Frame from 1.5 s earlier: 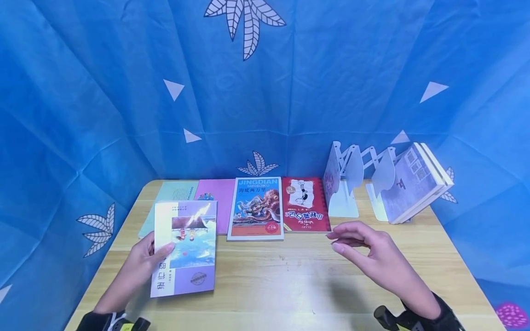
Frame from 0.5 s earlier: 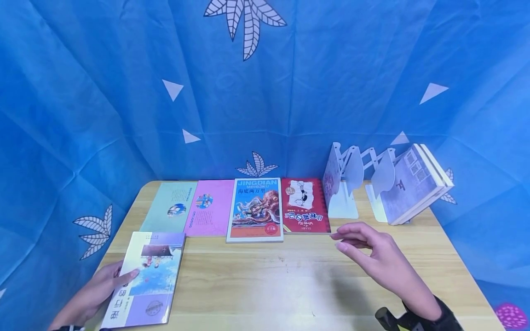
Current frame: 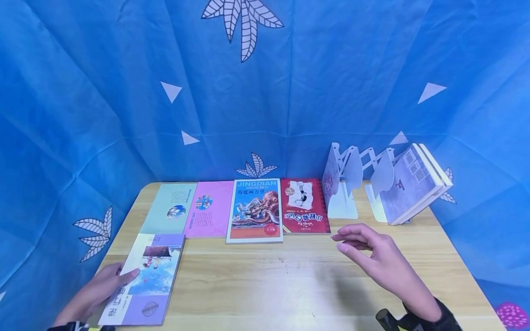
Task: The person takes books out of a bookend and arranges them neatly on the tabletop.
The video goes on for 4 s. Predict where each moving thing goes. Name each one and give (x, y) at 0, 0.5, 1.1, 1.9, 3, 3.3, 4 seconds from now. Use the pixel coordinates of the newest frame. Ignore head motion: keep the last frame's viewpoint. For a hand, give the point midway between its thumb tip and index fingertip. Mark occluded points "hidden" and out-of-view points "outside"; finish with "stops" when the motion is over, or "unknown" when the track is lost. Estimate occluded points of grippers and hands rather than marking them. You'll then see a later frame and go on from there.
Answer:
left hand: (131, 269) (129, 271) (129, 274) (134, 245) (151, 242) stops
right hand: (332, 240) (339, 237) (368, 215) (423, 190) (428, 186) (429, 184) (422, 183)

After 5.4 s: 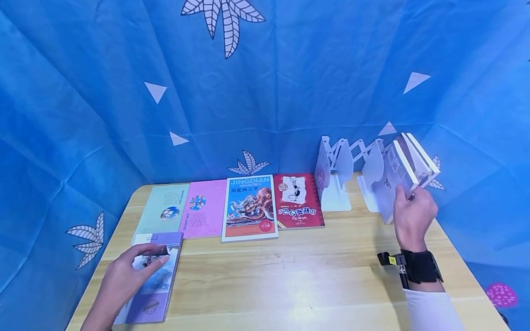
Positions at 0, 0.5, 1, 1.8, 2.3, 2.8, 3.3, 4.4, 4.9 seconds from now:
lavender book with red airplane and barcodes: (393, 182) (396, 189) (408, 195) (377, 214) (350, 226) (331, 236) (317, 244) (294, 253) (286, 258)
left hand: (154, 251) (161, 247) (172, 238) (189, 234) (210, 234) (230, 236) (250, 238) (265, 245) (260, 247)
right hand: (399, 186) (407, 196) (423, 196) (397, 205) (370, 206) (348, 213) (332, 220) (308, 228) (299, 232)

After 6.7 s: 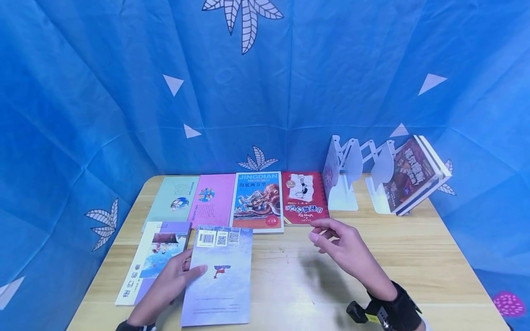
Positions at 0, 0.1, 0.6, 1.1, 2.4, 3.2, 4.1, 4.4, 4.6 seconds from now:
lavender book with red airplane and barcodes: (219, 274) (216, 275) (207, 279) stops
left hand: (200, 259) (197, 259) (188, 265) (182, 266) (225, 272) (225, 272) unknown
right hand: (303, 231) (303, 231) (303, 232) (305, 233) (356, 207) (403, 187) (420, 180) (422, 181) (416, 182)

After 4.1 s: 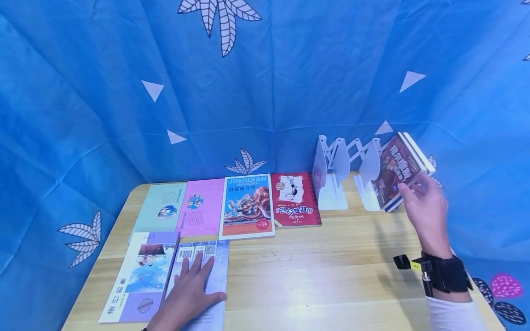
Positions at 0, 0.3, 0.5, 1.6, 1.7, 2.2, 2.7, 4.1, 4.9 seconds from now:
dark red Sherlock Holmes book: (397, 171) (397, 171) (396, 171) (399, 170) (399, 170) (391, 171) (389, 171) (402, 176) (400, 188)
right hand: (406, 176) (407, 177) (402, 179) (401, 177) (403, 177) (394, 174) (386, 181) (409, 182) (416, 191)

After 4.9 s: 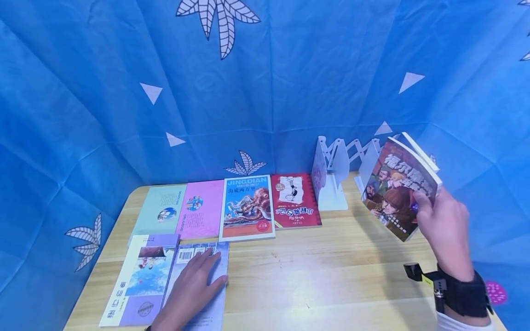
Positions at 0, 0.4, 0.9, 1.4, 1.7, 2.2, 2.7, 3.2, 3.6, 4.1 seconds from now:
dark red Sherlock Holmes book: (400, 189) (396, 195) (373, 204) (353, 213) (340, 219) (321, 228) (307, 233) (298, 235) (289, 240) (279, 245)
left hand: (216, 267) (218, 258) (225, 250) (236, 245) (243, 241) (258, 239) (262, 235) (260, 233) (254, 234) (248, 241)
right hand: (416, 191) (408, 197) (382, 200) (363, 205) (349, 209) (329, 218) (315, 221) (306, 224) (296, 228) (289, 232)

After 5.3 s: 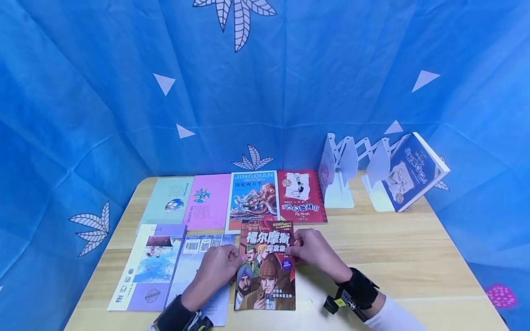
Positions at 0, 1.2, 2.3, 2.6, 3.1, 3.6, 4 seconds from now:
dark red Sherlock Holmes book: (266, 264) (261, 274) (258, 267) stops
right hand: (284, 252) (279, 262) (276, 257) (275, 256) (276, 256) (275, 256) (280, 254)

